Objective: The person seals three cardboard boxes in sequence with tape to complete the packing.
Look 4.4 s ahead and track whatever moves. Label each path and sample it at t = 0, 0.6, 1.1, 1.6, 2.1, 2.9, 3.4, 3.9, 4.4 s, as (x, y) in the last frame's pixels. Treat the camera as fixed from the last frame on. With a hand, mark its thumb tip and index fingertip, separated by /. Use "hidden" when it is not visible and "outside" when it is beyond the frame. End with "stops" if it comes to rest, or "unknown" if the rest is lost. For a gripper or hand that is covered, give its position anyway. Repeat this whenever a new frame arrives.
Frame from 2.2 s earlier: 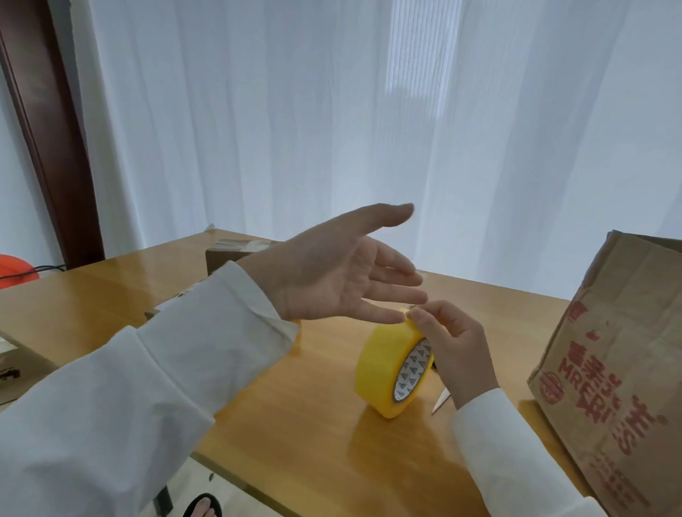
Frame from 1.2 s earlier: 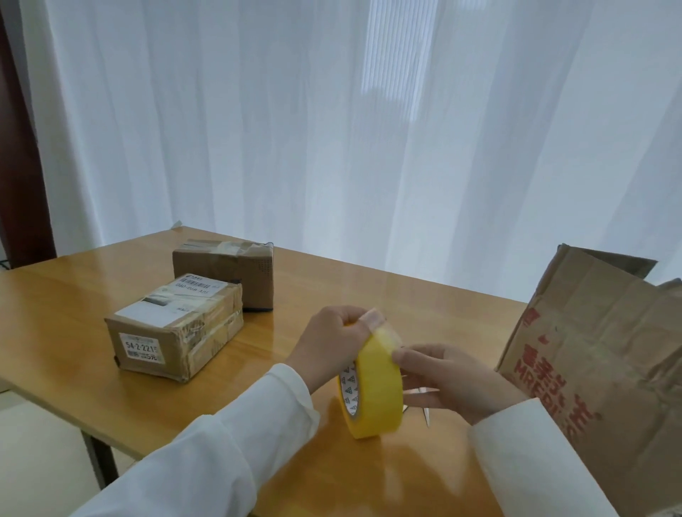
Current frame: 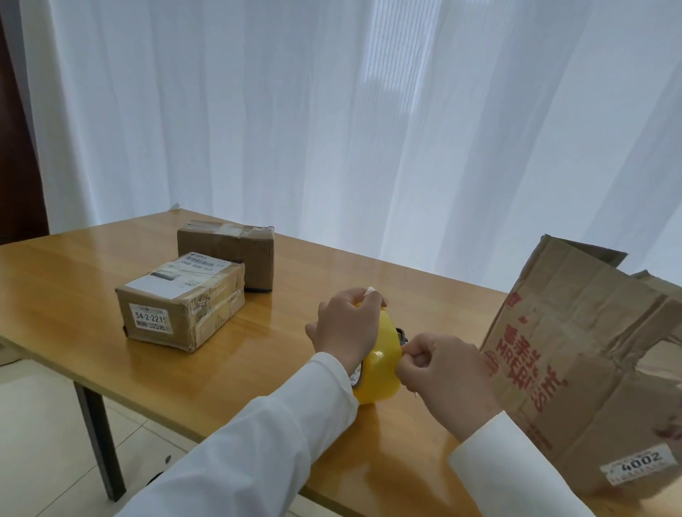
yellow packing tape roll: (378, 360) (379, 364) (379, 363) (379, 363) (378, 363) (382, 366) (392, 392) (381, 382) (362, 362)
left hand: (367, 287)/(382, 301) (369, 288)/(382, 299) (364, 289)/(378, 302) (366, 286)/(378, 295) (365, 287)/(376, 294) (373, 289)/(379, 292) (422, 307)/(430, 319) (362, 311)/(378, 311) (315, 289)/(325, 280)
right hand: (404, 357)/(391, 359) (395, 367)/(397, 360) (407, 363)/(396, 362) (398, 362)/(400, 361) (405, 359)/(394, 356) (418, 328)/(425, 339) (421, 268)/(416, 280) (358, 372)/(365, 378) (380, 416)/(361, 378)

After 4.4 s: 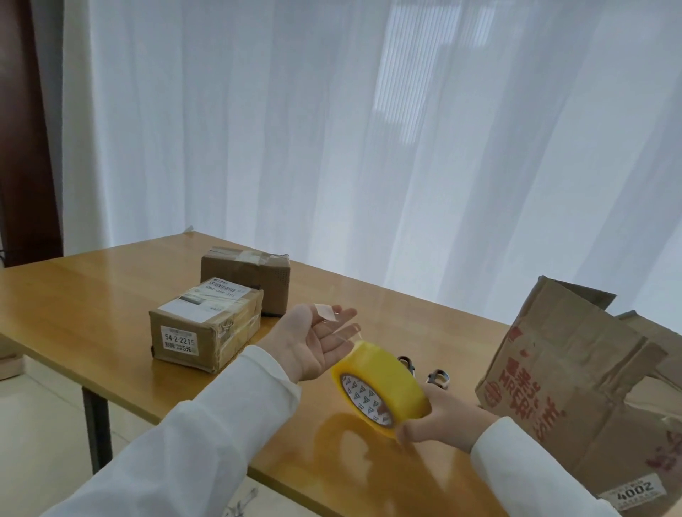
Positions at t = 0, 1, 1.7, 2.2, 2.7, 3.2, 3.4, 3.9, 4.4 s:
yellow packing tape roll: (379, 388) (315, 361) (308, 361) (306, 362) (305, 363) (302, 363) (302, 363) (302, 363) (299, 370)
black-handled scissors: (423, 377) (423, 377) (392, 386) (391, 328) (355, 320) (420, 331) (417, 382) (400, 372) (400, 372)
small scrap of clear tape: hidden hidden hidden hidden hidden (256, 228) (292, 230) (327, 244) (282, 267)
left hand: (336, 319)/(345, 311) (343, 287)/(346, 297) (339, 280)/(337, 293) (336, 290)/(329, 282) (337, 289)/(323, 274) (232, 218)/(260, 236) (277, 217)/(286, 238) (324, 223)/(323, 230) (284, 248)/(292, 263)
right hand: (395, 440)/(374, 404) (425, 399)/(414, 368) (399, 399)/(416, 394) (395, 366)/(407, 335) (366, 342)/(392, 328) (432, 343)/(440, 351) (426, 387)/(439, 396) (337, 241)/(339, 254) (301, 347)/(305, 335)

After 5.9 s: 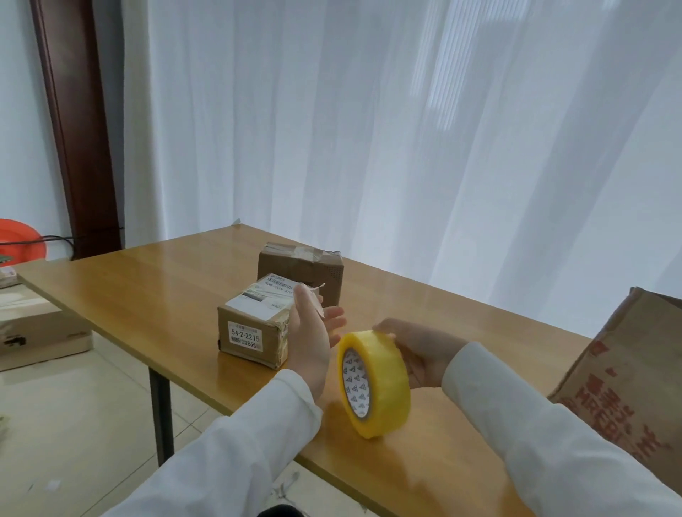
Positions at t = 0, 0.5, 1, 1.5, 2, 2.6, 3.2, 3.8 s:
yellow packing tape roll: (373, 384) (390, 316) (401, 326) stops
small scrap of clear tape: (314, 300) (340, 319) (363, 321) (375, 332) (374, 341) (363, 342) stops
left hand: (297, 284)/(322, 290) (343, 308)/(341, 316) (366, 315)/(370, 323) (377, 330)/(397, 339) (379, 341)/(400, 341) (367, 335)/(377, 334) (367, 340)/(377, 338) (363, 341)/(374, 338)
right hand: (367, 332)/(366, 355) (383, 325)/(384, 322) (369, 324)/(360, 331) (383, 329)/(376, 338) (385, 332)/(380, 342) (364, 345)/(359, 344) (366, 349)/(363, 344) (364, 349)/(363, 351)

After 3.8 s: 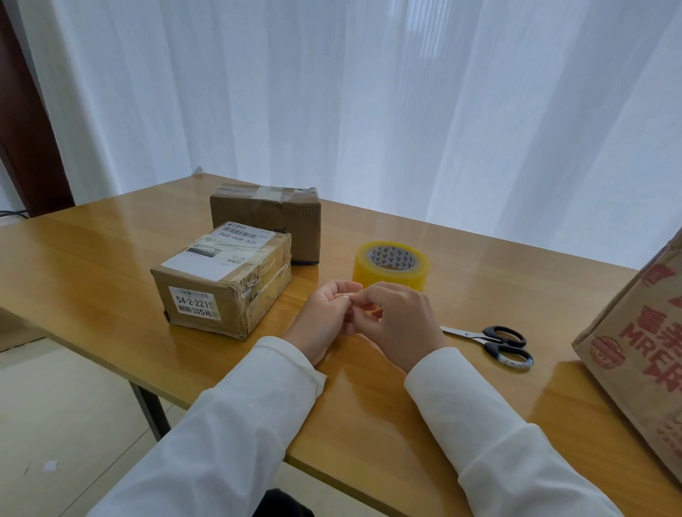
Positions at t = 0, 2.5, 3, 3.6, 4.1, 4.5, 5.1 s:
yellow packing tape roll: (391, 267) (391, 267) (391, 267) (391, 267) (391, 267) (391, 267) (570, 269)
open cardboard box with red print: (639, 346) outside (326, 335) (348, 339) (331, 271) (333, 280) (376, 240)
small scrap of clear tape: (348, 297) (484, 297) stops
left hand: (352, 294)/(365, 289) (323, 300)/(337, 299) (198, 131)/(250, 151) (335, 241)/(348, 197) (296, 191)/(287, 177) (316, 201)/(312, 170) (378, 206)/(351, 167)
right hand: (353, 304)/(352, 306) outside (439, 210)/(411, 216) (406, 289)/(407, 263) (432, 309)/(415, 270) (443, 286)/(406, 255) (501, 257)/(512, 248)

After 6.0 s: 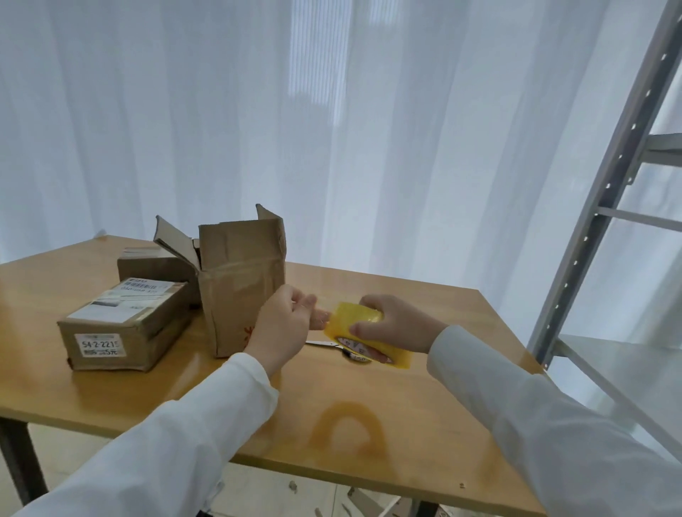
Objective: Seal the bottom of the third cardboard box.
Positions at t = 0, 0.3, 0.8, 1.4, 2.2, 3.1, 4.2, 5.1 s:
yellow packing tape roll: (368, 335) (357, 362) (306, 391) (278, 386) (268, 401) (263, 391) (258, 375) (252, 367)
left hand: (312, 291)/(312, 305) (314, 294)/(314, 313) (318, 306)/(311, 312) (295, 294)/(280, 277) (312, 330)/(318, 301) (281, 309)/(271, 312) (266, 282)/(272, 290) (263, 277)/(270, 281)
right hand: (343, 328)/(355, 324) (348, 353)/(340, 345) (316, 356)/(314, 317) (262, 333)/(275, 317) (286, 339)/(264, 349) (288, 310)/(289, 318) (249, 331)/(249, 352) (357, 343)/(353, 342)

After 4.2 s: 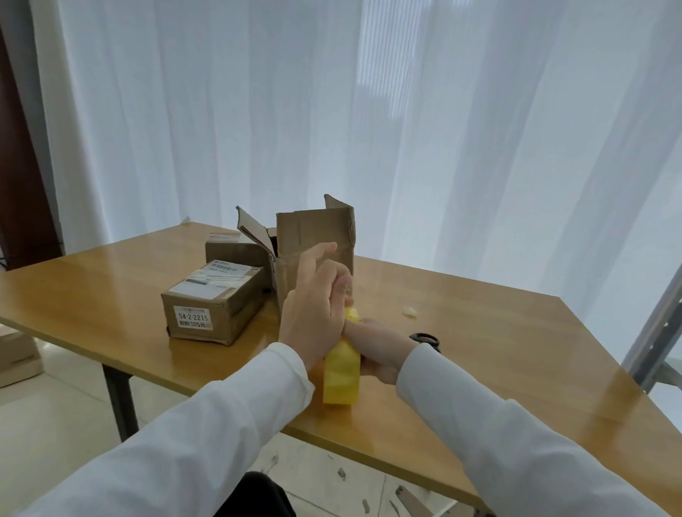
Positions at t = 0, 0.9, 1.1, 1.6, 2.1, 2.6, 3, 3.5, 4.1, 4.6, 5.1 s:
yellow packing tape roll: (342, 360) (338, 358) (339, 357) (336, 359) (332, 360) (331, 363) (330, 363) (331, 362) (335, 363) (335, 362) (328, 353)
black-handled scissors: (423, 342) (408, 342) (415, 349) (415, 313) (385, 318) (391, 321) (392, 324) (441, 357) (424, 372) stops
short strip of clear tape: hidden (347, 284) (344, 283) (342, 291) (338, 292) (343, 252) (341, 263) (340, 263) (336, 266) (334, 271) (298, 277)
left hand: (345, 271)/(349, 279) (342, 265)/(349, 270) (346, 266)/(349, 268) (353, 268)/(354, 272) (352, 269)/(353, 275) (359, 322)/(340, 246) (344, 307)/(336, 249) (345, 306)/(336, 254) (342, 295)/(331, 260) (331, 285)/(322, 253) (299, 284)/(292, 266)
right hand: (323, 317)/(321, 338) (424, 341)/(418, 339) (431, 351)/(438, 348) (421, 347)/(419, 320) (396, 339)/(408, 323) (407, 335)/(422, 331) (407, 338)/(423, 333) (448, 359)/(465, 370) (343, 304)/(350, 314) (342, 295)/(347, 302) (363, 294)/(362, 321)

